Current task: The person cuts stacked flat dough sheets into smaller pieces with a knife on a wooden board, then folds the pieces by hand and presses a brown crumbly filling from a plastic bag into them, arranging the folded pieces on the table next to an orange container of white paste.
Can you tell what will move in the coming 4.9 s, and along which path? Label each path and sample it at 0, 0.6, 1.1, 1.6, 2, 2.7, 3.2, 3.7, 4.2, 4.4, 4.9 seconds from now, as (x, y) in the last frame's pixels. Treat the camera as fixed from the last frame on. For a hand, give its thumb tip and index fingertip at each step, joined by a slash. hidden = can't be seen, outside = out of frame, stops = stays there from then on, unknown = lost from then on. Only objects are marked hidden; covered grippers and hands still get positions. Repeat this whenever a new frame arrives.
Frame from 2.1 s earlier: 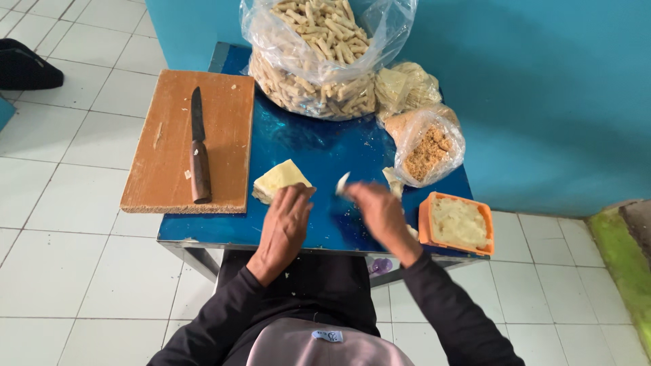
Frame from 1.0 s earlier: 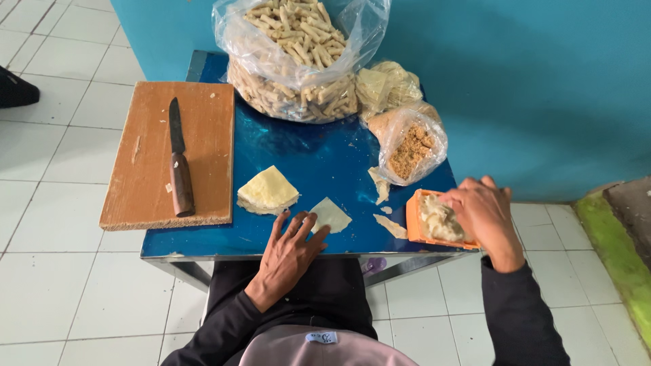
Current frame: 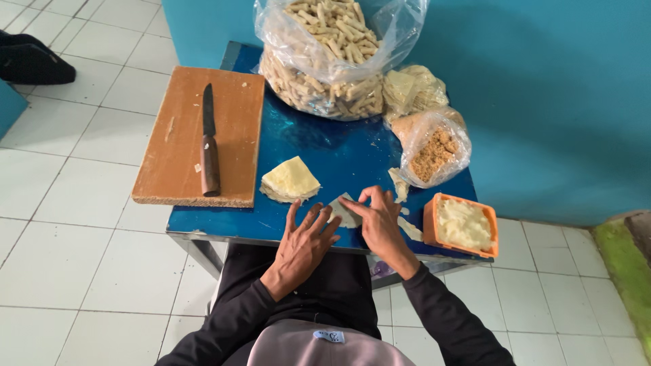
left hand: (336, 239)/(338, 216) (333, 224)/(326, 209) (331, 215)/(327, 205) (337, 212)/(336, 198) (340, 227)/(341, 206) (337, 222)/(340, 212) (334, 212)/(337, 210) (333, 212)/(343, 201) (337, 207)/(334, 208) (335, 204)/(335, 204) (338, 209)/(339, 202)
right hand: (369, 219)/(341, 200) (416, 186)/(397, 178) (434, 162)/(431, 165) (340, 215)/(342, 214) (382, 229)/(350, 213) (355, 229)/(360, 213) (351, 214)/(354, 212) (346, 216)/(349, 211) (345, 213)/(349, 209) (345, 209)/(350, 206) (347, 208)/(349, 202)

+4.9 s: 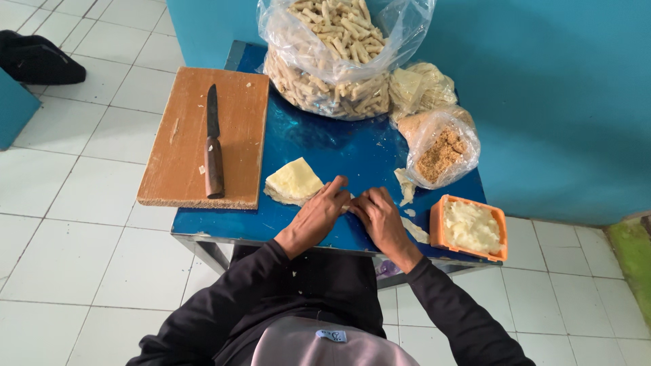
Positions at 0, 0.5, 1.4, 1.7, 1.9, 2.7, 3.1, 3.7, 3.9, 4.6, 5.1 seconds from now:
thin dough wrapper: (348, 202) (352, 198) (376, 39) hidden hidden hidden hidden hidden hidden hidden hidden
thin dough wrapper: hidden hidden hidden (293, 177) (295, 178) (353, 192) (348, 215) stops
left hand: (343, 209)/(344, 203) (330, 208)/(344, 196) (271, 193)/(273, 177) (275, 193)/(278, 176) (279, 196)/(283, 181) (285, 204)/(289, 186) (350, 248)/(357, 222) (348, 249)/(353, 230) (348, 249)/(353, 229) (344, 248)/(347, 226) (346, 245)/(348, 225)
right hand: (353, 208)/(355, 203) (359, 203)/(357, 192) (398, 88)/(391, 74) (293, 194)/(296, 180) (299, 180)/(303, 174) (359, 201)/(356, 195) (472, 162)/(448, 151) (474, 213)/(463, 211) (471, 220)/(455, 216) (376, 212)/(358, 196) (423, 178)/(401, 166)

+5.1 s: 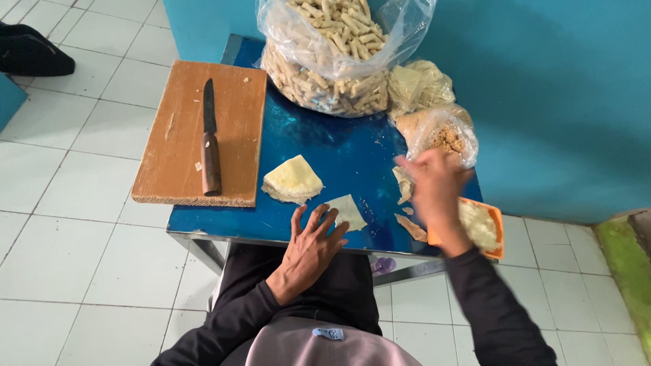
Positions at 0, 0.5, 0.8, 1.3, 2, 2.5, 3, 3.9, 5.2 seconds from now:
thin dough wrapper: (346, 212) (346, 212) (346, 212) (346, 212) (347, 213) (346, 213) (346, 207) (347, 204) (350, 195)
left hand: (343, 242)/(345, 223) (333, 214)/(325, 205) (333, 213)/(327, 200) (328, 209)/(327, 200) (330, 205)/(333, 199) (338, 213)/(338, 198) (340, 210)/(340, 209) (340, 209)/(341, 205) (336, 202)/(342, 192)
right hand: (420, 176)/(398, 164) (423, 158)/(426, 162) (399, 173)/(400, 175) (370, 232)/(345, 215) (361, 223)/(368, 220) (354, 232)/(353, 214) (353, 212)/(356, 210) (349, 211)/(353, 207) (358, 203)/(353, 192)

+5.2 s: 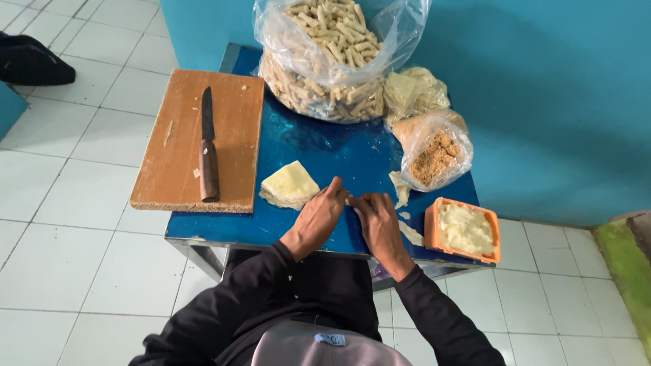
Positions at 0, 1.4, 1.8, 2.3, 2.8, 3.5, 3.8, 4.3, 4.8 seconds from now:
small stack of dough wrappers: hidden (297, 182) (301, 181) (296, 175) (320, 193) (333, 212) (324, 211) (340, 215) (333, 217)
thin dough wrapper: hidden hidden (302, 173) (351, 169) (348, 191) stops
thin dough wrapper: hidden hidden hidden hidden hidden (336, 207) (351, 200) (352, 195) (352, 195)
left hand: (334, 207)/(340, 198) (278, 185)/(277, 174) (299, 172)/(285, 176) (288, 168)/(281, 173) (304, 193)/(308, 186) (333, 211)/(325, 208) (321, 206)/(312, 207) (343, 214)/(333, 209) (332, 211)/(326, 212)
right hand: (356, 208)/(351, 197) (300, 170)/(302, 171) (309, 169)/(304, 172) (370, 160)/(365, 158) (358, 196)/(355, 189) (349, 206)/(346, 208) (369, 200)/(361, 197) (351, 213)/(346, 212) (362, 205)/(356, 204)

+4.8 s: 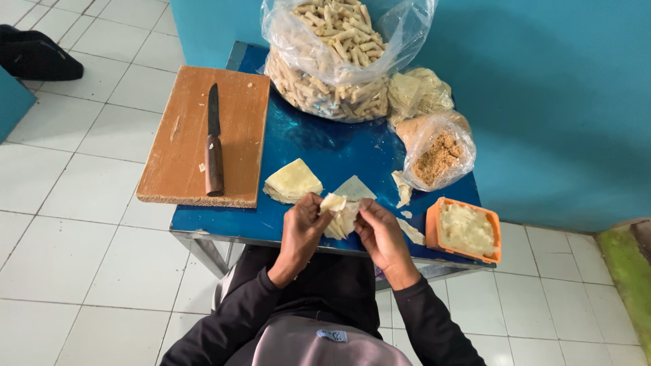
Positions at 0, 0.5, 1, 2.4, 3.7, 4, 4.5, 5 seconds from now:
small stack of dough wrappers: (335, 216) (305, 198) (312, 204) (301, 180) (293, 179) stops
thin dough wrapper: (347, 216) (346, 194) (354, 199) (354, 200) stops
left hand: (334, 209)/(328, 210) (299, 192)/(297, 184) (311, 200)/(305, 194) (291, 166)/(281, 137) (357, 242)/(356, 211) (357, 241)/(357, 210) (356, 241)/(353, 206) (356, 240)/(348, 208)
right hand: (364, 203)/(358, 203) (365, 194)/(365, 193) (350, 213)/(350, 209) (364, 221)/(349, 206) (466, 224)/(454, 214) (467, 218)/(446, 215) (402, 206)/(377, 193) (388, 205)/(360, 186)

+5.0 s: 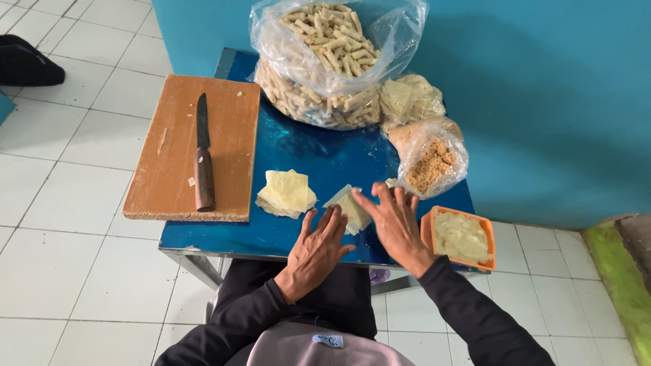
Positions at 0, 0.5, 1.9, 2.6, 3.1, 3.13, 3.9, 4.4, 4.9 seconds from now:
left hand: (351, 248)/(343, 215) (352, 248)/(342, 216) (329, 221)/(326, 217) (339, 218)/(334, 208) (343, 235)/(345, 208) (343, 234)/(345, 208) (347, 233)/(346, 218) (338, 221)/(342, 217) (339, 220)/(342, 216)
right hand: (383, 211)/(354, 193) (384, 203)/(360, 180) (431, 160)/(430, 171) (360, 228)/(345, 217) (370, 246)/(358, 226) (370, 243)/(359, 226) (365, 218)/(370, 216) (362, 224)/(360, 213) (354, 215)/(354, 211)

